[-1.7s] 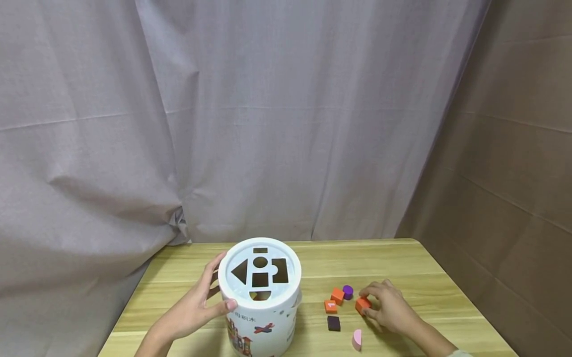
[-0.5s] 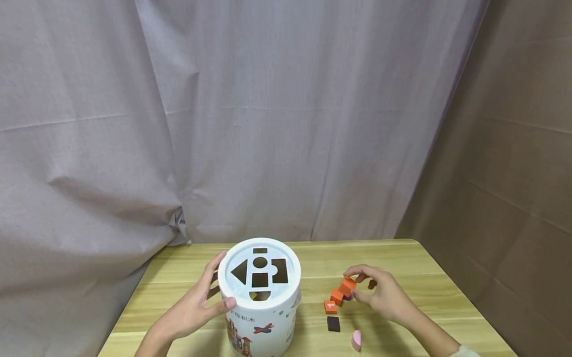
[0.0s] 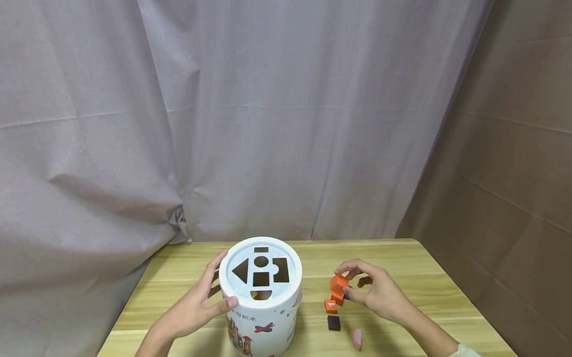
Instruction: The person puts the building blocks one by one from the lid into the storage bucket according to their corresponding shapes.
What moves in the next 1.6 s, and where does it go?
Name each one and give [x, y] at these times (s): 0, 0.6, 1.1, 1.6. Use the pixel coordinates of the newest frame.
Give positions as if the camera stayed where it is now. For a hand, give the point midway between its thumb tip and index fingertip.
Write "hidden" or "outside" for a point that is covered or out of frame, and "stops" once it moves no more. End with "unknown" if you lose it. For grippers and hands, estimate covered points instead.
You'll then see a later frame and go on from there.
orange cube block: [339, 284] [329, 275] [317, 270] [305, 267]
right hand: [348, 281] [340, 273] [329, 267] [317, 263]

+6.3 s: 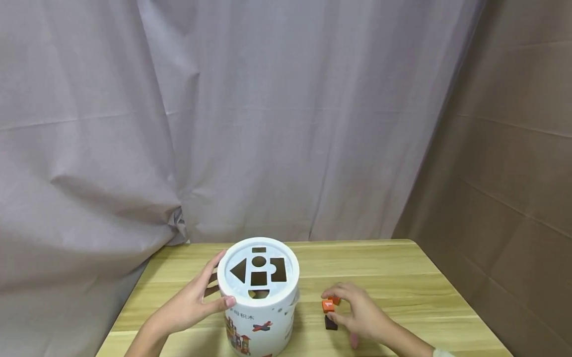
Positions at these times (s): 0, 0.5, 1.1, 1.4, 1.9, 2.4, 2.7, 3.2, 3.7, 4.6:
dark brown square block: [331, 323] [331, 323] [331, 323] [331, 322] [331, 322] [331, 322] [332, 322] [336, 303] [336, 285] [321, 268]
right hand: [332, 305] [335, 319] [334, 324] [333, 320] [334, 323] [335, 323] [337, 320] [342, 302] [344, 284] [330, 267]

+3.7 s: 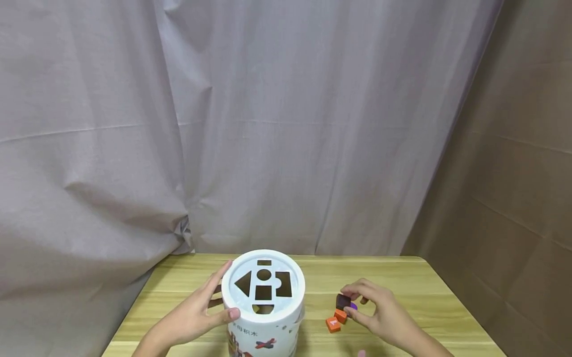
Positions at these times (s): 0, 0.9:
dark brown square block: [343, 301] [327, 284]
right hand: [351, 301] [337, 282]

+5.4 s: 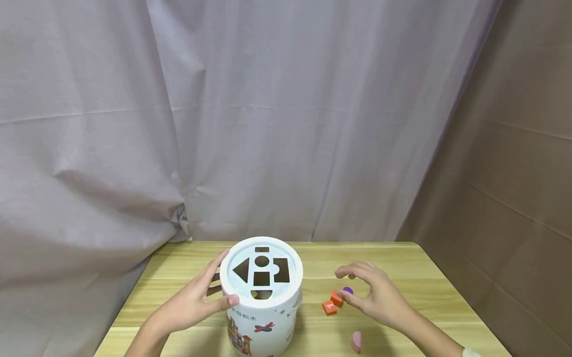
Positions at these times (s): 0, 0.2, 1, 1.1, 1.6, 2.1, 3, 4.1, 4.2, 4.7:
pink semicircle block: [357, 341] [357, 341] [355, 341] [355, 341] [359, 335] [353, 316] [333, 294] [306, 286] [304, 285] [286, 283]
right hand: [345, 284] [350, 293] [366, 335] [365, 336] [362, 334] [356, 316] [340, 293] [313, 284] [311, 282] [295, 280]

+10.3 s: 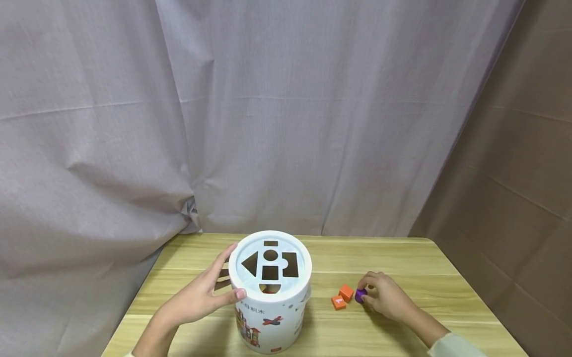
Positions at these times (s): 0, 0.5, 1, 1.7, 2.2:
purple cylinder block: [360, 295] [363, 284] [356, 277] [335, 270] [323, 268]
right hand: [367, 295] [370, 284] [363, 276] [346, 265] [332, 262]

